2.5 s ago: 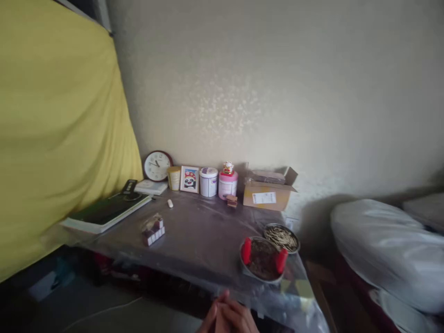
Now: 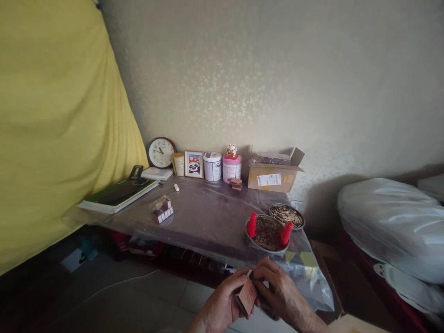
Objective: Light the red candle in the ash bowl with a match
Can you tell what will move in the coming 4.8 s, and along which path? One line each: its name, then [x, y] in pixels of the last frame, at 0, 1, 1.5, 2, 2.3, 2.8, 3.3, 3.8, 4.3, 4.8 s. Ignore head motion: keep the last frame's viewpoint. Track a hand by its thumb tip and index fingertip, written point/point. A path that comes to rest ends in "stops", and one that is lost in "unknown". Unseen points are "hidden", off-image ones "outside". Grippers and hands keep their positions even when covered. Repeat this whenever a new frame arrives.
small brown matchbox: [247, 295] [237, 274] [237, 270] [239, 273] [242, 275] [245, 272] [241, 268] [245, 270] [246, 270] [250, 264]
left hand: [244, 275]/[254, 275] [231, 263]/[236, 253] [230, 262]/[235, 251] [232, 264]/[237, 254] [234, 264]/[242, 263] [245, 278]/[245, 262] [234, 266]/[239, 255] [239, 270]/[242, 261] [241, 271]/[244, 261] [244, 265]/[248, 260]
right hand: [255, 278]/[256, 287] [258, 268]/[255, 270] [260, 269]/[256, 267] [246, 292]/[248, 258] [246, 290]/[248, 264] [250, 281]/[248, 265] [264, 266]/[260, 260] [263, 270]/[259, 267] [263, 271]/[260, 266] [270, 269]/[264, 267]

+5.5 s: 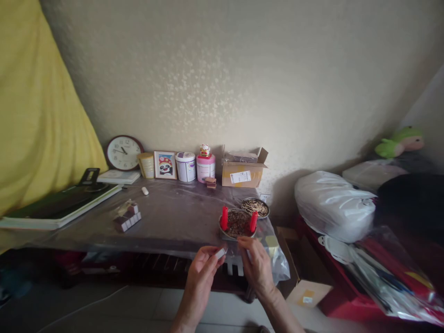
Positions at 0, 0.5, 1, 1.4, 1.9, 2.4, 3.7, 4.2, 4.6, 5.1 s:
wooden match: [235, 240] [236, 244] [230, 247] [242, 238] [237, 245] [240, 237] [250, 230] [261, 216] [261, 211] [259, 212]
right hand: [242, 248]/[237, 247] [243, 249]/[241, 250] [239, 253]/[232, 253] [248, 242]/[246, 243] [243, 255]/[238, 254] [248, 242]/[245, 245] [260, 233]/[257, 237] [271, 216]/[268, 219] [269, 209]/[266, 212] [266, 209]/[263, 213]

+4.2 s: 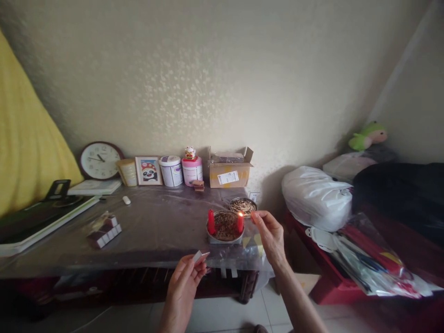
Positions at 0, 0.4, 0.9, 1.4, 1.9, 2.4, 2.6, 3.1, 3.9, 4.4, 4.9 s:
wooden match: [246, 216] [247, 210] [245, 212] [244, 213] [245, 214] [246, 214] [245, 214] [275, 203] [265, 217] [246, 211] [252, 214]
right hand: [255, 215]/[253, 218] [253, 208]/[252, 211] [251, 208]/[249, 212] [251, 208]/[248, 215] [252, 210]/[250, 215] [253, 210]/[251, 215] [254, 211]/[252, 216] [282, 207]/[283, 207] [270, 217]/[271, 218] [250, 210]/[250, 211] [256, 214]/[254, 218]

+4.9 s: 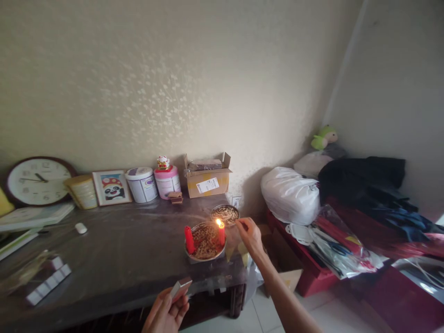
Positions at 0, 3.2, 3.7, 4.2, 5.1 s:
small brown matchbox: [180, 290] hidden hidden [193, 304] [190, 307]

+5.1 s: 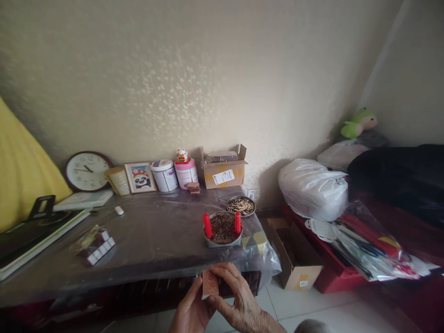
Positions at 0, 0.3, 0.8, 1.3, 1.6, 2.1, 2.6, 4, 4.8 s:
small brown matchbox: [210, 284] [210, 283] [211, 282] [213, 281] [214, 282] [213, 291] [211, 296] [209, 309] [210, 310]
left hand: [202, 278]/[210, 272] [201, 278]/[208, 271] [202, 277]/[210, 269] [204, 278]/[212, 269] [205, 278]/[212, 267] [208, 278]/[213, 274] [208, 282]/[215, 278] [210, 291]/[223, 282] [210, 293]/[223, 286]
right hand: [213, 299]/[211, 271] [215, 296]/[212, 276] [218, 295]/[212, 279] [222, 292]/[212, 279] [220, 291]/[213, 280] [221, 277]/[215, 279] [221, 279]/[215, 282] [222, 291]/[217, 294] [226, 305]/[223, 311]

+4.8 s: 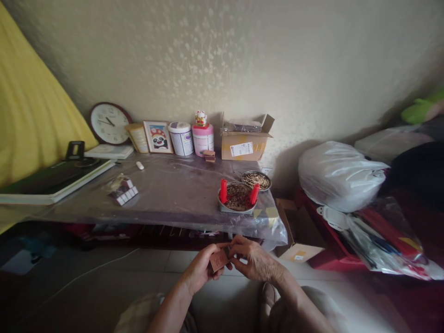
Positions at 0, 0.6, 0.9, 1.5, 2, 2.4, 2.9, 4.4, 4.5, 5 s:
small brown matchbox: [219, 260] [219, 262] [220, 262] [220, 263] [220, 262] [220, 261] [220, 260] [214, 250] stops
wooden match: hidden hidden hidden [230, 256] [230, 254] [231, 253] [231, 251] [235, 240] [232, 242] [224, 243]
left hand: [220, 247]/[232, 245] [221, 250]/[232, 247] [221, 250]/[232, 247] [221, 251]/[233, 248] [221, 249]/[233, 246] [220, 248]/[232, 244] [220, 247]/[232, 241] [213, 237]/[220, 238] [213, 236]/[220, 239] [215, 233]/[222, 239]
right hand: [234, 259]/[230, 263] [234, 260]/[231, 263] [233, 261]/[231, 264] [235, 253]/[232, 257] [240, 256]/[233, 261] [233, 254]/[231, 258] [233, 248]/[231, 251] [237, 234]/[237, 234] [235, 237]/[235, 237] [229, 246]/[224, 245]

